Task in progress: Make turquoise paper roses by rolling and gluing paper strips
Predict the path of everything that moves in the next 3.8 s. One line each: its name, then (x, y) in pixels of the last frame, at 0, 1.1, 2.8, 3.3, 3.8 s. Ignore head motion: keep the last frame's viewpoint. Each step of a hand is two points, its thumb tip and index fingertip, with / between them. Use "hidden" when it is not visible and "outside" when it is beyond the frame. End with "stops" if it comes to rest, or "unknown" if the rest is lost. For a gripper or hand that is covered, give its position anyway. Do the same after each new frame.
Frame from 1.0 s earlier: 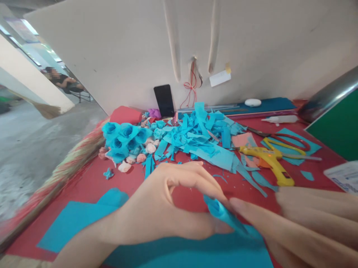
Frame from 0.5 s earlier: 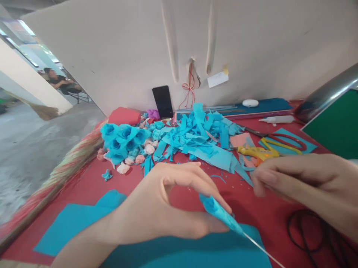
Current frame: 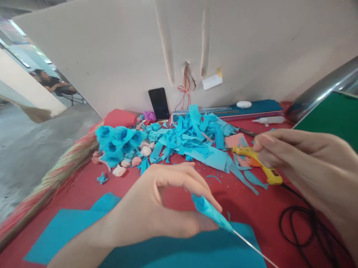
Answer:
turquoise paper rose on wire stem: (211, 211) (191, 166) (204, 194) (203, 203) (206, 216)
left hand: (212, 235)/(228, 222) (202, 175)/(201, 170) (215, 215)/(207, 200) (220, 227)/(208, 207) (211, 230)/(203, 212)

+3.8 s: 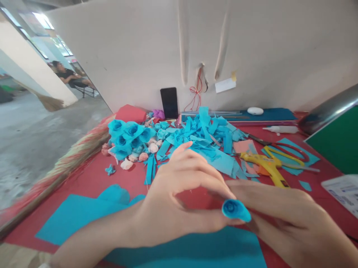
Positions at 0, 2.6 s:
turquoise paper rose on wire stem: (236, 211) (230, 220)
left hand: (243, 224)/(235, 206) (270, 260)/(226, 221)

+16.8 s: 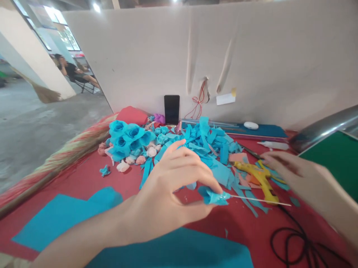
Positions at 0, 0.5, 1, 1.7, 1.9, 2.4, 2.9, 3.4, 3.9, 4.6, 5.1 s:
turquoise paper rose on wire stem: (214, 197) (226, 210) (230, 212) (228, 206) (227, 201) (234, 184) (230, 183) (227, 182) (234, 174) (243, 165) (245, 165)
left hand: (209, 195)/(216, 199) (220, 203)/(232, 210) (229, 215)/(236, 213) (239, 219)/(236, 208) (234, 214)/(240, 209) (235, 213)/(235, 172) (234, 202)/(227, 197) (229, 193)/(224, 200) (224, 192)/(220, 203) (228, 192)/(229, 201) (228, 197)/(230, 198)
right hand: (265, 163)/(263, 165) (255, 198)/(238, 191) (242, 216)/(243, 230) (241, 214)/(245, 225) (237, 210)/(247, 224) (241, 203)/(246, 195) (238, 199)/(241, 198) (238, 198)/(240, 197) (237, 191)/(242, 186) (253, 178)/(247, 180) (244, 183)/(242, 176)

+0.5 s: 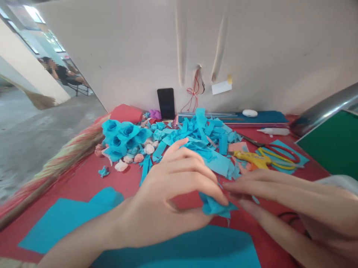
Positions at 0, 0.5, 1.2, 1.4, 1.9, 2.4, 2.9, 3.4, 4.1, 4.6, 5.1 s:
turquoise paper rose on wire stem: (217, 206) (220, 208) (218, 201) (217, 196) (224, 177) (219, 175) (216, 174) (225, 165) (236, 154) stops
left hand: (209, 199)/(221, 207) (220, 211)/(227, 209) (230, 215)/(226, 204) (225, 210)/(231, 205) (226, 209)/(225, 163) (224, 197)/(214, 192) (219, 187)/(212, 196) (213, 187)/(208, 200) (217, 186)/(217, 197) (218, 191)/(219, 193) (212, 192)/(213, 202)
right hand: (250, 189)/(231, 183) (235, 211)/(235, 227) (233, 208)/(237, 222) (229, 205)/(239, 221) (233, 197)/(235, 189) (230, 193)/(230, 193) (229, 192)/(229, 191) (229, 184)/(233, 177) (246, 167)/(242, 170) (236, 175)/(235, 167) (239, 177)/(237, 168)

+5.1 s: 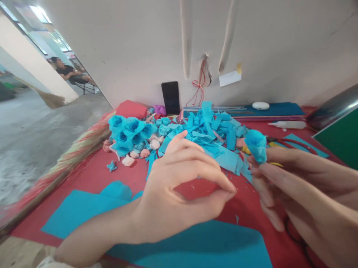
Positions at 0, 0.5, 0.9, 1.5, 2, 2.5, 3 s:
turquoise paper rose on wire stem: (256, 145) (255, 146) (255, 146) (252, 145) stops
left hand: (227, 187)/(229, 198) (232, 189)/(235, 190) (221, 183)/(240, 176) (217, 182)/(230, 163) (220, 182)/(232, 165) (233, 181)/(231, 179) (235, 180)/(228, 190)
right hand: (258, 171)/(254, 162) (271, 162)/(257, 160) (259, 173)/(257, 166) (262, 159)/(251, 160) (255, 166)/(249, 163) (251, 168)/(249, 167) (253, 168)/(250, 164)

